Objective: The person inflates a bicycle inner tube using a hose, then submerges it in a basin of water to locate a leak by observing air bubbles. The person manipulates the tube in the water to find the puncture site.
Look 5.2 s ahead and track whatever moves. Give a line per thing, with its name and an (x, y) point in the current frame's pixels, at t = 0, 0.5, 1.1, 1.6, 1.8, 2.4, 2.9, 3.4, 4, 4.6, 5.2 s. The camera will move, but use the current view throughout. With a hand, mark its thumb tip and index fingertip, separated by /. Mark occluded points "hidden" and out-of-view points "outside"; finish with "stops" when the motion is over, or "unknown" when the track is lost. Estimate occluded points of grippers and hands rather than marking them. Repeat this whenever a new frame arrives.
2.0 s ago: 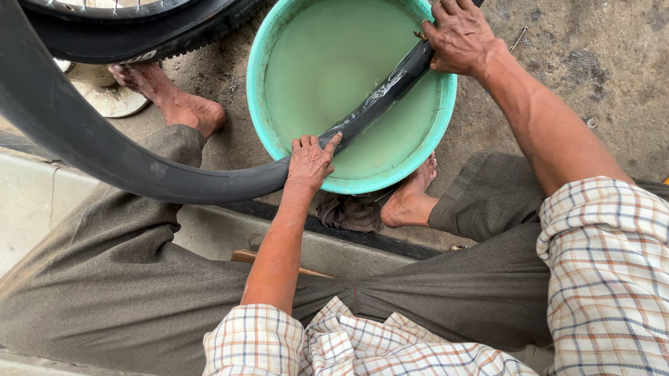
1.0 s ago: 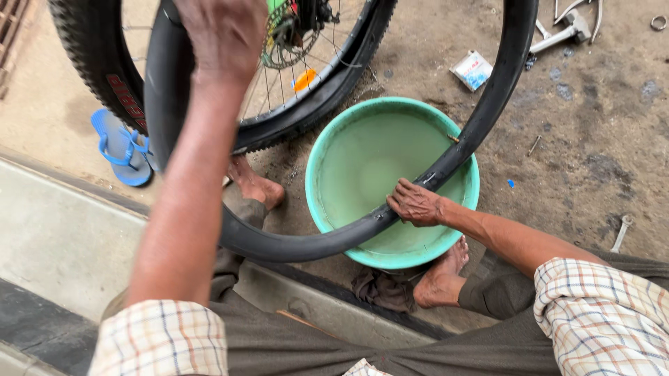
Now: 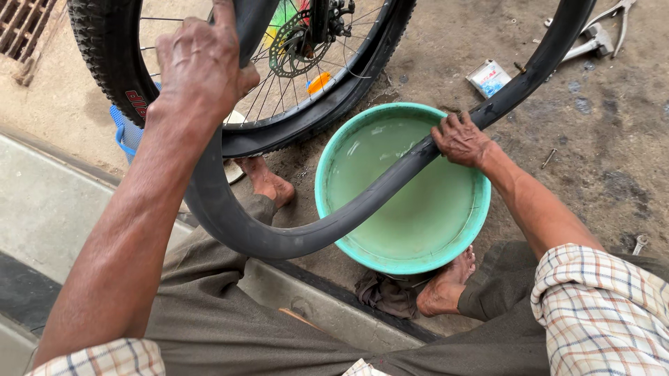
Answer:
black bicycle inner tube: (303, 241) (297, 265) (307, 304) (358, 276) (323, 293) (324, 296) (323, 297) (323, 294) (328, 281) (330, 240) (329, 238)
left hand: (255, 76)/outside (239, 154)/(183, 75) (220, 248)/(135, 212) (355, 237)/(357, 206) (410, 263)/(420, 226) (404, 264)/(410, 228) (405, 258)/(409, 226) (406, 258)/(410, 225) (402, 251)/(416, 219) (380, 227)/(404, 211) (382, 235)/(397, 206)
right hand: (445, 144)/(439, 129) (451, 140)/(447, 129) (474, 152)/(464, 137) (475, 150)/(464, 136) (478, 150)/(475, 140) (472, 149)/(478, 144) (473, 152)/(476, 146) (471, 152)/(473, 140) (447, 213)/(434, 187) (475, 177)/(463, 149) (470, 171)/(461, 144)

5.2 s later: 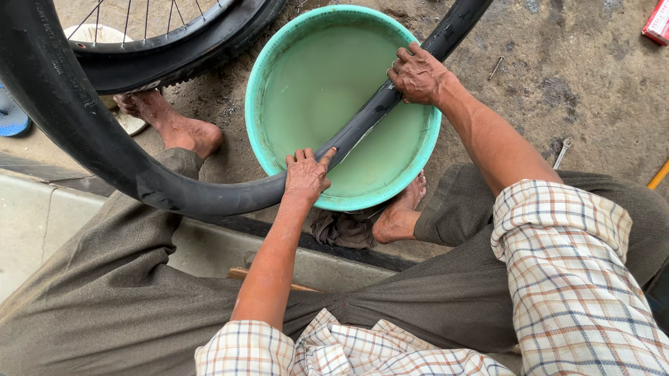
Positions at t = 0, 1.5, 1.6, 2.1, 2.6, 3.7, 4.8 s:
black bicycle inner tube: (261, 193) (263, 189) (262, 188) (252, 182) (232, 166) (246, 162) (227, 149)
left hand: (321, 182)/(333, 148) (324, 182)/(333, 150) (325, 183)/(335, 150) (324, 175)/(336, 143) (298, 174)/(311, 144) (298, 159)/(307, 142) (291, 128)/(306, 102)
right hand: (408, 99)/(397, 68) (407, 96)/(400, 77) (410, 98)/(399, 75) (362, 155)/(340, 119) (391, 138)/(380, 101) (401, 105)/(402, 94) (351, 154)/(334, 119)

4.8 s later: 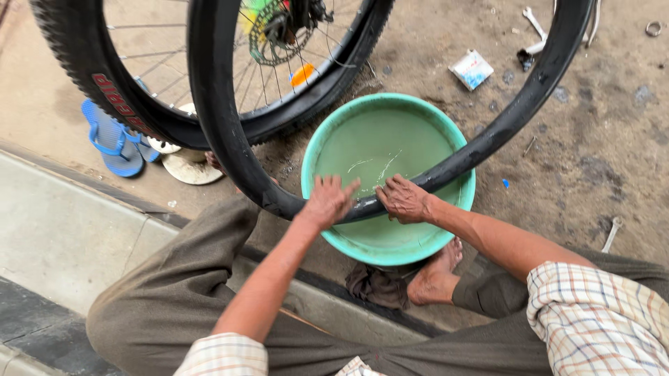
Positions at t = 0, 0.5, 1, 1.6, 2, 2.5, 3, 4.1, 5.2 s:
black bicycle inner tube: (287, 206) (325, 216) (318, 207) (302, 298) (296, 268) (296, 263) (295, 265) (303, 264) (306, 252)
left hand: (343, 192)/(358, 171) (263, 2)/outside (254, 51)/outside (218, 275)/(146, 234) (229, 237)/(154, 219) (378, 254)/(386, 222) (369, 248)/(379, 216) (377, 246)/(381, 216) (378, 242)/(389, 212)
right hand: (394, 219)/(380, 187) (398, 215)/(386, 195) (415, 168)/(404, 153) (430, 152)/(415, 141) (439, 154)/(425, 142) (439, 157)/(434, 149) (434, 153)/(437, 148) (438, 154)/(440, 147) (419, 198)/(408, 176)

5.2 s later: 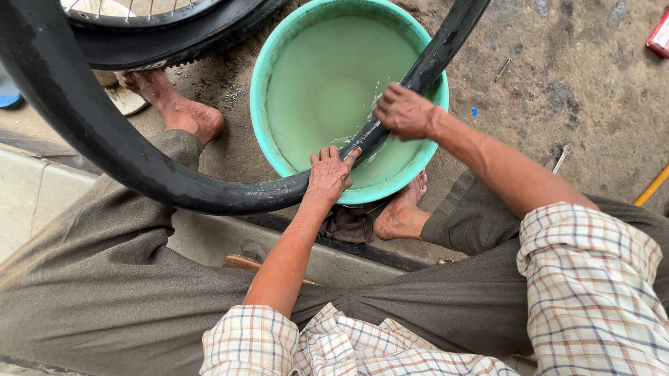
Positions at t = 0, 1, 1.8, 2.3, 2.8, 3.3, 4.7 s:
black bicycle inner tube: (267, 196) (302, 118) (240, 128) (251, 129) (274, 128) (281, 131) (259, 199)
left hand: (346, 182)/(358, 149) (280, 139)/(292, 111) (286, 124)/(292, 107) (292, 130)/(300, 105) outside unknown
right hand: (392, 133)/(381, 107) (408, 88)/(407, 51) (408, 81)/(415, 62) (408, 93)/(404, 63) (375, 116)/(362, 85) (376, 117)/(362, 87) (415, 74)/(397, 44)

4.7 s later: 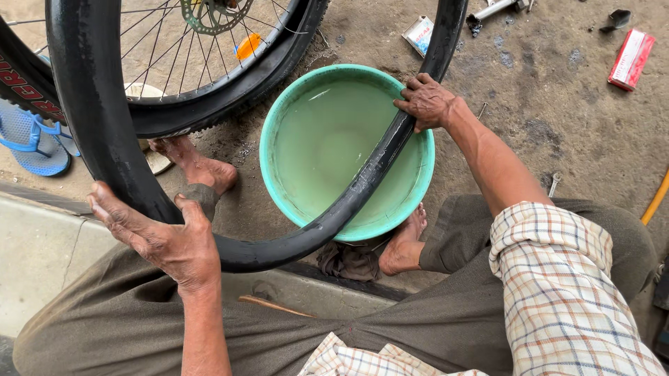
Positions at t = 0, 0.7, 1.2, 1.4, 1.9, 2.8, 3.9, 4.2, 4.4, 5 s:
black bicycle inner tube: (293, 247) (272, 242) (275, 235) (279, 235) (278, 226) (252, 176) (265, 175) (306, 175) (318, 172) (309, 170)
left hand: (179, 202)/(101, 193) (331, 214)/(346, 199) (335, 208)/(344, 192) (338, 212)/(345, 192) (343, 212)/(352, 186) (296, 174)/(313, 158) (303, 183)/(315, 163) (289, 120)/(293, 106) outside outside
right hand: (418, 127)/(400, 104) (404, 136)/(405, 106) (404, 133)/(403, 108) (407, 130)/(402, 107) (390, 163)/(374, 138) (406, 116)/(409, 100) (395, 138)/(386, 119) (390, 151)/(371, 128) (390, 151)/(375, 132) (385, 140)/(371, 120)

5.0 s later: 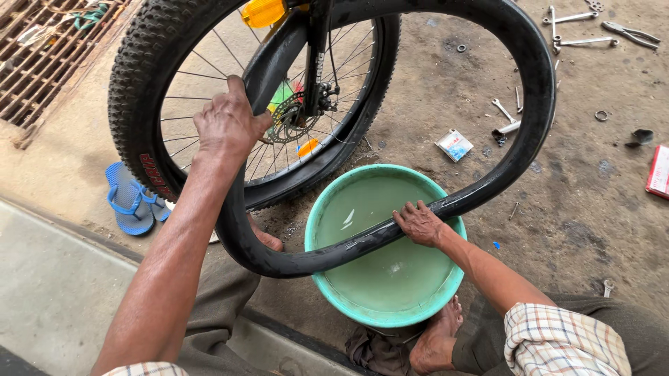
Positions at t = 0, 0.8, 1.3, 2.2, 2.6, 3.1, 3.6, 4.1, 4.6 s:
black bicycle inner tube: (340, 253) (323, 334) (314, 306) (298, 316) (298, 319) (307, 310) (302, 299) (284, 263) (291, 268)
left hand: (264, 121)/(236, 90) (236, 289)/(182, 279) (252, 269)/(232, 253) (363, 291)/(367, 263) (363, 288)/(368, 263) (372, 295)/(377, 265) (358, 286)/(372, 261) (327, 263)/(345, 253) (328, 266)/(342, 255)
right hand: (410, 229)/(397, 210) (431, 202)/(417, 195) (440, 205)/(427, 182) (425, 209)/(426, 190) (424, 209)/(426, 189) (423, 236)/(416, 220) (411, 240)/(406, 218) (434, 216)/(440, 195) (425, 223)/(439, 208)

